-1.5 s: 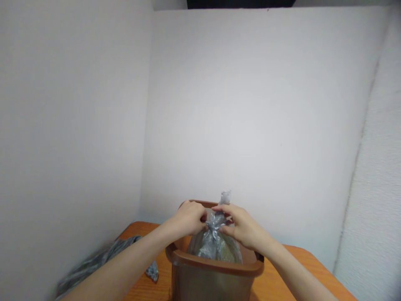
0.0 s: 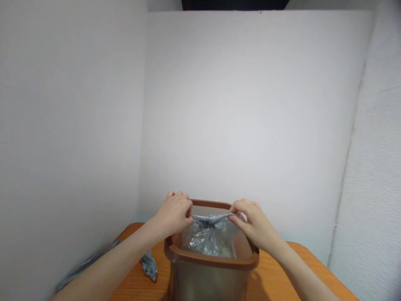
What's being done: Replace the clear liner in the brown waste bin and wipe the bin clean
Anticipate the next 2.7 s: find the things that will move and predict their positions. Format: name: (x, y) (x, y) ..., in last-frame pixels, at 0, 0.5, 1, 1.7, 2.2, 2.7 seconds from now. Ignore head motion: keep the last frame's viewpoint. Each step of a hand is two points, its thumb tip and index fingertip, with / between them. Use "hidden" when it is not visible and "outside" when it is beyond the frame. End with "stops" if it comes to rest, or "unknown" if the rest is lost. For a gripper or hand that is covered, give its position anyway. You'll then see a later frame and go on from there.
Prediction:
clear plastic liner with trash: (211, 237) (215, 237) (214, 225) (219, 234) (214, 238) (208, 243)
left hand: (190, 216)/(189, 220) (212, 220)/(205, 221) (179, 193)/(175, 204) (187, 218)/(188, 221) unknown
right hand: (229, 214)/(230, 219) (235, 214)/(230, 208) (256, 207)/(251, 212) (267, 237)/(257, 237) unknown

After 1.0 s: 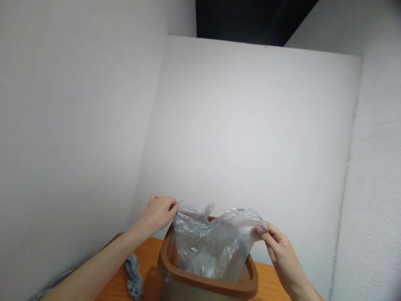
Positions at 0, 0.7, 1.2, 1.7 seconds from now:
clear plastic liner with trash: (212, 244) (218, 255) (212, 260) (206, 265)
left hand: (178, 205)/(172, 216) (185, 233)/(186, 237) unknown
right hand: (257, 229)/(251, 233) (269, 264)/(258, 263) unknown

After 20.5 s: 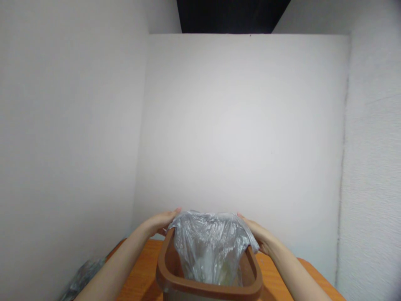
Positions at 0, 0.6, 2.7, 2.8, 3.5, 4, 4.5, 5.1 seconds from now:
clear plastic liner with trash: (211, 247) (210, 246) (213, 245) (212, 246) (217, 240) (216, 259) (217, 262) (213, 262)
right hand: (233, 215)/(230, 231) (234, 225)/(235, 228) (272, 259)/(254, 243) unknown

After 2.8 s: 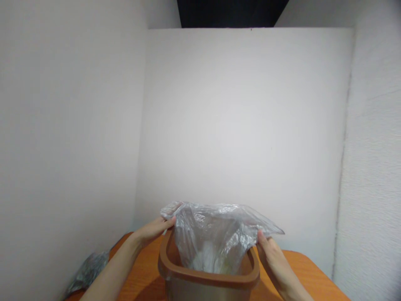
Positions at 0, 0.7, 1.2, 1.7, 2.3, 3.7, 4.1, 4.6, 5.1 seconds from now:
clear plastic liner with trash: (212, 238) (217, 232) (216, 250) (216, 252) (213, 252) stops
left hand: (176, 218)/(185, 211) (180, 185)/(193, 187) (211, 207)/(201, 222) (226, 224)/(226, 239) (225, 238)/(220, 235) (214, 214)/(214, 228) (211, 217)/(203, 223) (202, 218)/(198, 217) (218, 203)/(215, 207)

